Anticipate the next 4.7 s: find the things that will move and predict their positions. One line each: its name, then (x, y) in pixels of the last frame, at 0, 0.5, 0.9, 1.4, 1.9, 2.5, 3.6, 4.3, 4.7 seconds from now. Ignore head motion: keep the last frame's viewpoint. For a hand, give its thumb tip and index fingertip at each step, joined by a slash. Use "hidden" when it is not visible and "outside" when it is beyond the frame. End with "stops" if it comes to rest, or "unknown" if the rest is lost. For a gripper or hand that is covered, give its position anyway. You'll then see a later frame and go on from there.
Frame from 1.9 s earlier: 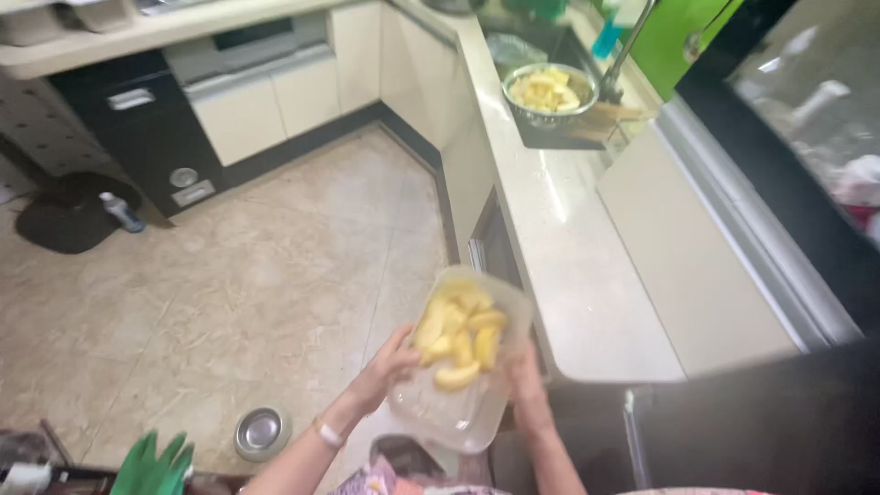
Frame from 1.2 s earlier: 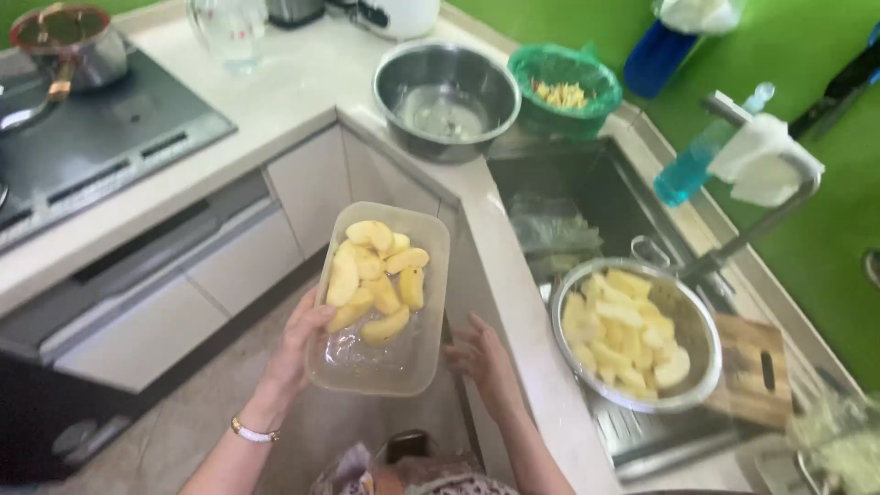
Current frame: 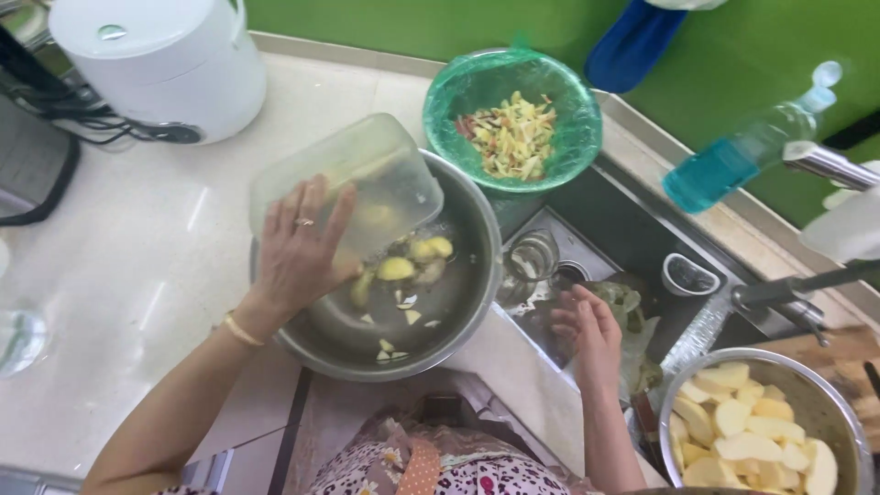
clear plastic container: (346, 190) (632, 205) (674, 248) (643, 196) (684, 230) (651, 207) (626, 223) (649, 198) (653, 219)
small batch of peeled apple slices: (401, 258) (378, 260) stops
metal faucet handle: (811, 320) (814, 288) (822, 288) (834, 279) (834, 279) (834, 279) (834, 279) (822, 306) (821, 313)
left hand: (356, 256)/(345, 184) (612, 258)/(540, 176) (637, 246)/(615, 233) (624, 216)/(586, 195) (659, 242)/(618, 213) (608, 236)/(611, 236) (559, 196)/(565, 209) (644, 240)/(603, 184) (642, 281)/(654, 222)
right hand: (585, 302)/(576, 288) (745, 292)/(819, 273) (757, 289)/(775, 272) (604, 257)/(592, 225) (643, 241)/(644, 236) (685, 236)/(694, 233) (682, 244)/(665, 247) (793, 310)/(812, 335) (740, 353)/(766, 335)

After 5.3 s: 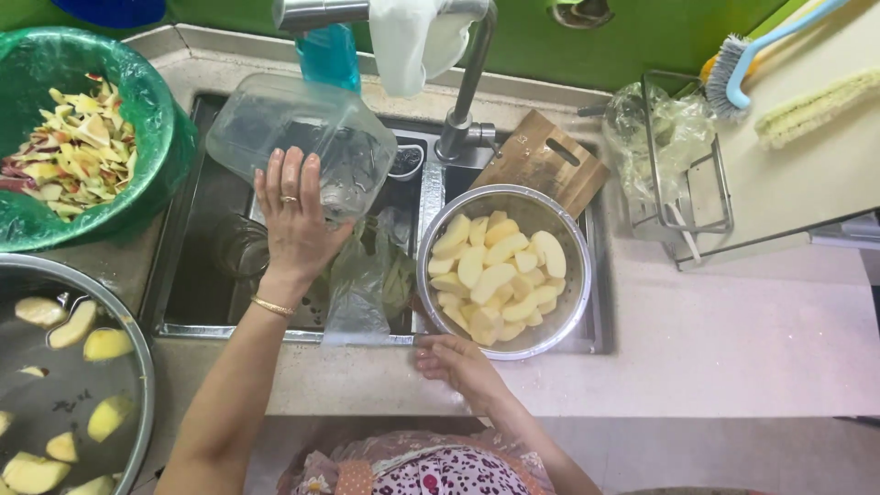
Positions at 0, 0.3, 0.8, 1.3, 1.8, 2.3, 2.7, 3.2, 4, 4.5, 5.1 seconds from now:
clear plastic container: (303, 144) (293, 165) (370, 358) (369, 398) stops
steel colander: (503, 271) (503, 271) (503, 271) (503, 271) (512, 270) (447, 250) (408, 290) (411, 292) (524, 241) (465, 248) (458, 256)
large batch of peeled apple slices: (496, 275) (496, 275) (496, 275) (496, 275) (506, 275) (429, 262) (396, 324) (364, 365) (378, 403) (372, 402) (381, 390)
left hand: (350, 213)/(316, 154) (351, 231)/(289, 176) (294, 390)/(304, 358) (407, 293)/(378, 250) (460, 222)/(433, 230) (303, 288)/(288, 240) (251, 304)/(263, 266) (243, 340)/(275, 304) (380, 408)/(373, 344) (357, 424)/(344, 370) (395, 395)/(375, 336)
right hand: (436, 342)/(420, 336) (447, 353)/(432, 343) (460, 373)/(464, 325) (566, 339)/(577, 335) (566, 302)/(569, 288) (532, 315)/(533, 302) (505, 338)/(497, 331) (476, 346)/(494, 325) (547, 340)/(541, 312) (530, 333)/(524, 314) (500, 326)/(504, 303)

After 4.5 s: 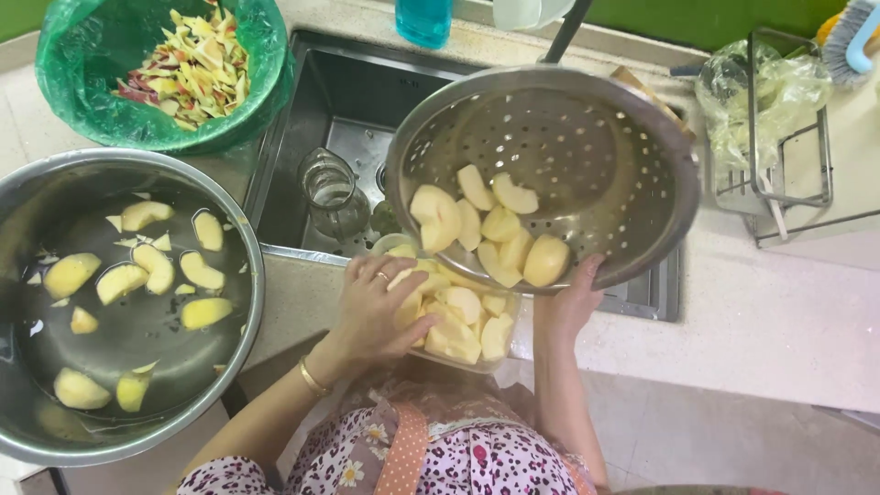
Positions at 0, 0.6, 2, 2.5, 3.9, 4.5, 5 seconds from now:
steel colander: (543, 179) (536, 185) (604, 221) (595, 225) stops
left hand: (434, 321)/(423, 274) (470, 299)/(459, 241) (485, 324)/(505, 269) (414, 288)/(409, 245) (381, 296)/(357, 247) (391, 326)/(372, 266) (392, 352)/(393, 294)
right hand: (606, 259)/(596, 249) (577, 248)/(579, 232) (594, 276)/(579, 261) (567, 263)/(573, 248) (564, 261)/(586, 229) (419, 327)/(399, 288) (503, 255)/(503, 233)

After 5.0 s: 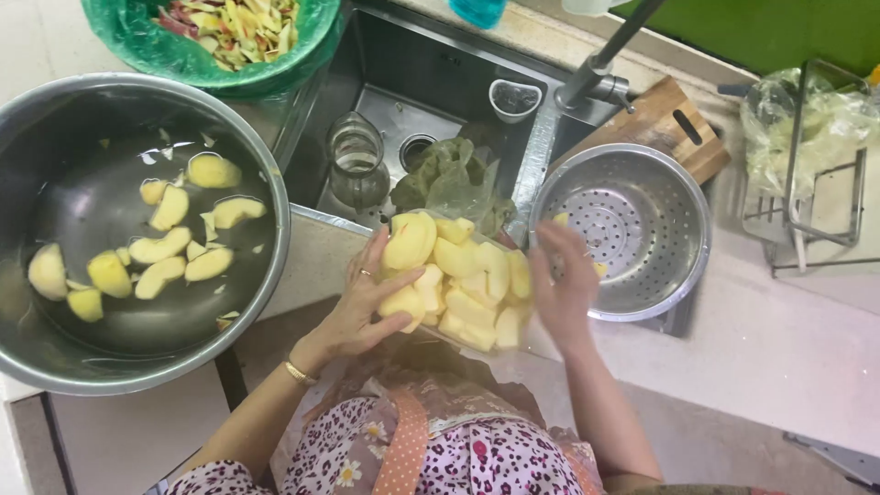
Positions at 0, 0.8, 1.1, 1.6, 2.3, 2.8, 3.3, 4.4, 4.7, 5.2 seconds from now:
steel colander: (620, 232) (620, 232) (620, 232) (620, 232) (621, 234) (601, 140) (298, 82) (271, 48) (276, 65) (274, 61)
small batch of peeled apple slices: (154, 237) (154, 237) (154, 237) (154, 237) (154, 237) (154, 237) (195, 243) (191, 147) (193, 159) (191, 155)
left hand: (411, 331)/(421, 274) (417, 319)/(401, 245) (438, 325)/(423, 264) (460, 344)/(443, 274) (508, 299)/(501, 252) (221, 257)/(168, 192) (186, 251)/(193, 226) (187, 244)/(177, 183) (240, 237)/(241, 216) (136, 243)/(156, 235)
right hand: (536, 251)/(540, 229) (580, 256)/(576, 259) (465, 351)/(470, 313) (475, 360)/(490, 315) (658, 288)/(657, 287) (627, 215)/(613, 212) (359, 161)/(362, 151) (315, 133)/(320, 116) (322, 145)/(327, 127) (311, 146)/(316, 127)

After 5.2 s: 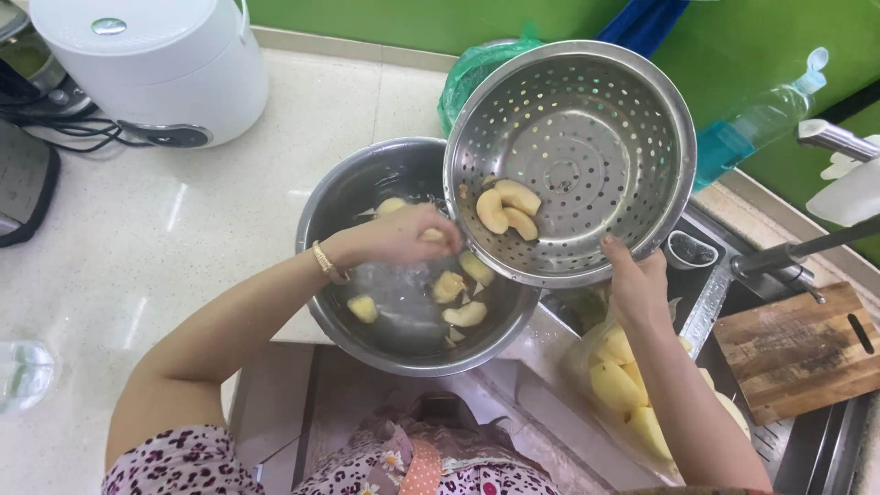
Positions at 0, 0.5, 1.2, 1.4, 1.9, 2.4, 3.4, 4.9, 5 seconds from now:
steel colander: (569, 164) (570, 155) (573, 162) (572, 159) (570, 162) (558, 163) (567, 163) (535, 177) (530, 176)
left hand: (446, 255)/(453, 254) (445, 305)/(486, 258) (452, 323)/(460, 314) (419, 329)/(426, 321) (415, 290)/(420, 277) (500, 156)/(508, 167) (448, 277)/(463, 250) (418, 320)/(435, 312) (426, 287)/(443, 275)
right hand: (607, 236)/(606, 222) (606, 235)/(604, 223) (610, 236)/(609, 226) (611, 237)/(610, 226) (606, 239)/(603, 227) (600, 239)/(599, 232) (606, 242)/(604, 231) (579, 251)/(577, 238) (575, 251)/(576, 240)

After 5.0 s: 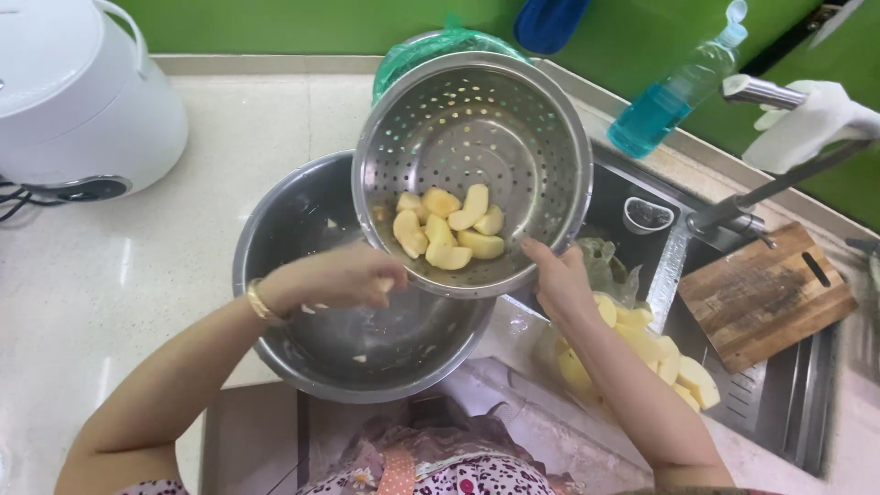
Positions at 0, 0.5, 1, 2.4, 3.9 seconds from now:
steel colander: (472, 175) (448, 153) (787, 258) (733, 348) (733, 348)
small batch of peeled apple slices: (447, 227) (437, 210) (720, 278) (674, 363) (676, 356)
left hand: (382, 305)/(399, 289) (362, 145)/(374, 148) (598, 250)/(598, 188) (661, 368)/(669, 346) (579, 318)/(577, 295)
right hand: (526, 243)/(527, 231) (519, 235)/(519, 227) (797, 359)/(796, 341) (701, 372)/(701, 349) (677, 356)/(689, 341)

